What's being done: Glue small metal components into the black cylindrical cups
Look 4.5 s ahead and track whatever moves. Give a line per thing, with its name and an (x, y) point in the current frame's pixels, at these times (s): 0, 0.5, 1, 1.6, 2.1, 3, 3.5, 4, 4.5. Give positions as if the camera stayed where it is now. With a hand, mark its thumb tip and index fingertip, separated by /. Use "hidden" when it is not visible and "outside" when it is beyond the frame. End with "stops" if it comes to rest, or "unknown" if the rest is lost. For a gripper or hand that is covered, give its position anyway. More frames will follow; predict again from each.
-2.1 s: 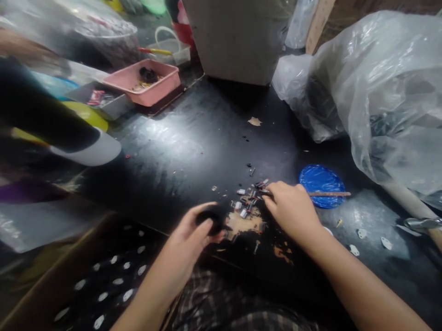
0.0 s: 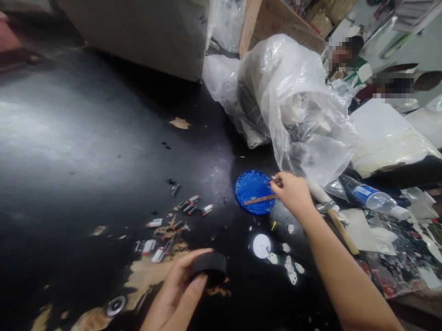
black cylindrical cup: (209, 267) (208, 268) (208, 268) (209, 270) (209, 269) (209, 270) (201, 266) (198, 276) (219, 279)
stubby black-handled screwdriver: (278, 182) (276, 183) (257, 190) (262, 183) (256, 180) (253, 184) (256, 206) (261, 252) hidden
small red-tipped metal component: hidden (265, 186) (257, 186) (245, 187) (241, 184) (238, 190) (230, 230) (225, 258) (250, 237)
left hand: (202, 274)/(199, 254) (201, 272)/(201, 254) (200, 273)/(202, 254) (201, 271)/(203, 256) (200, 273)/(203, 255) (200, 272)/(205, 256) (196, 255)/(204, 243) (199, 263)/(207, 249) (215, 281)/(214, 271)
right hand: (269, 181)/(275, 183) (265, 184)/(271, 186) (248, 193)/(251, 194) (248, 185)/(251, 189) (246, 182)/(249, 185) (242, 188)/(245, 190) (235, 225)/(236, 227) (231, 255)/(231, 255) (255, 240)/(250, 240)

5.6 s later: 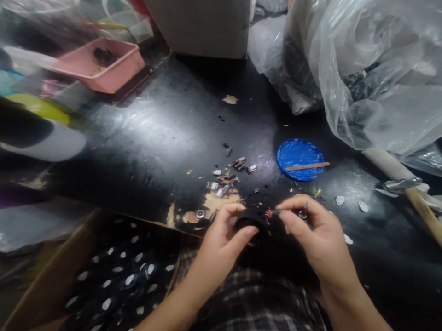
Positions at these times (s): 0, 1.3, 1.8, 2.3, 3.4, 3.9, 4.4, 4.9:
black cylindrical cup: (250, 225) (230, 219) (230, 204) (246, 220) (240, 220) (243, 230) (213, 214) (220, 198)
stubby black-handled screwdriver: (302, 214) (263, 191) (273, 212) (283, 217) (282, 227) (269, 237) (244, 183) (253, 197)
small red-tipped metal component: (272, 213) hidden (247, 204) (254, 209) hidden hidden hidden hidden
left hand: (253, 223)/(246, 213) (228, 213)/(231, 207) (233, 198)/(237, 189) (242, 211)/(246, 204) (239, 213)/(244, 209) (237, 232)/(248, 221) (209, 212)/(213, 203) (216, 197)/(218, 189)
right hand: (279, 211)/(277, 213) (260, 192)/(255, 188) (254, 208)/(246, 204) (261, 212)/(260, 211) (268, 232)/(259, 217) (268, 242)/(261, 249) (245, 185)/(242, 186) (244, 197)/(243, 197)

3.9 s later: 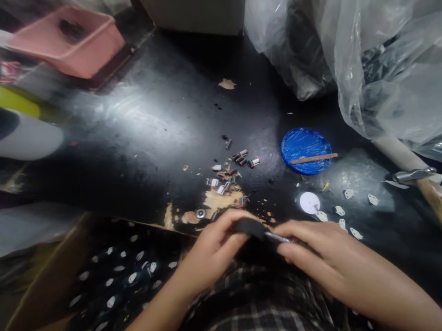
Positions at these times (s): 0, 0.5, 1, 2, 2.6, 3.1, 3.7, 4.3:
black cylindrical cup: (250, 230) (216, 213) (223, 197) (250, 204) (262, 207) (266, 209) (268, 216) (279, 217)
stubby black-handled screwdriver: (280, 239) (248, 178) (261, 194) (291, 206) (280, 223) (285, 229) (324, 219) (333, 212)
left hand: (244, 232)/(255, 221) (211, 212)/(215, 201) (219, 196)/(221, 187) (246, 205)/(254, 193) (261, 217)/(260, 203) (262, 220)/(262, 206) (265, 222)/(262, 209) (273, 218)/(273, 205)
right hand: (280, 245)/(272, 252) (250, 181)/(245, 181) (249, 194)/(247, 194) (278, 200)/(276, 204) (269, 213)/(265, 218) (272, 218)/(270, 221) (321, 209)/(307, 204) (325, 208)/(327, 211)

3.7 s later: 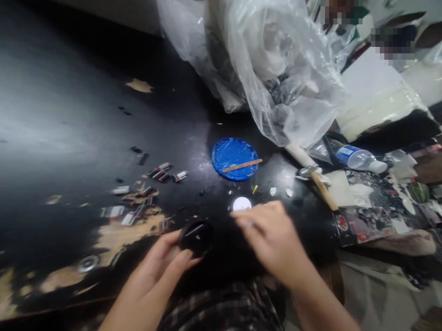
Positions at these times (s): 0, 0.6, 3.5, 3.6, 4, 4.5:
stubby black-handled screwdriver: (251, 223) (262, 213) (297, 202) stops
wooden-handled hammer: (320, 187) (320, 187) (322, 185) (323, 187) (325, 199) (329, 203)
white tissue roll: (300, 154) (300, 154) (300, 154) (300, 154) (303, 165) (298, 165)
left hand: (190, 246)/(192, 229) (195, 241)/(201, 223) unknown
right hand: (245, 216)/(233, 213) (254, 211)/(256, 214) (313, 189)/(316, 184) (316, 193)/(317, 187) (320, 206)/(320, 202) (320, 212)/(319, 205)

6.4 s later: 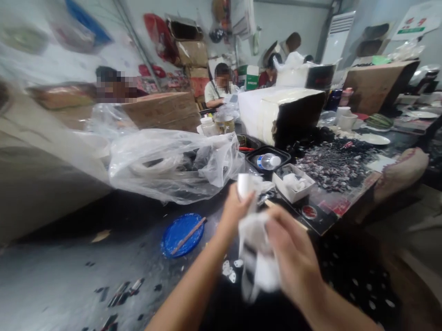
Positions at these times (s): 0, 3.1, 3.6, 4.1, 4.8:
white tissue roll: (244, 187) hidden (234, 194) hidden hidden
left hand: (252, 190)/(247, 187) outside unknown

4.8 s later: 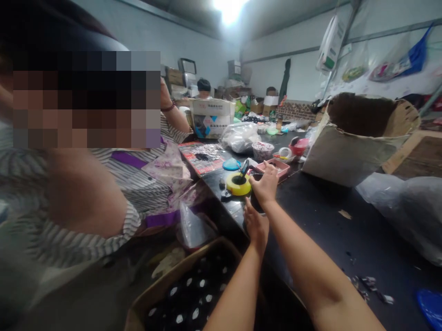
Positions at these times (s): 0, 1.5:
left hand: (265, 207)/(254, 198) (249, 283)/(280, 262)
right hand: (252, 171)/(264, 161) (291, 232)/(291, 225)

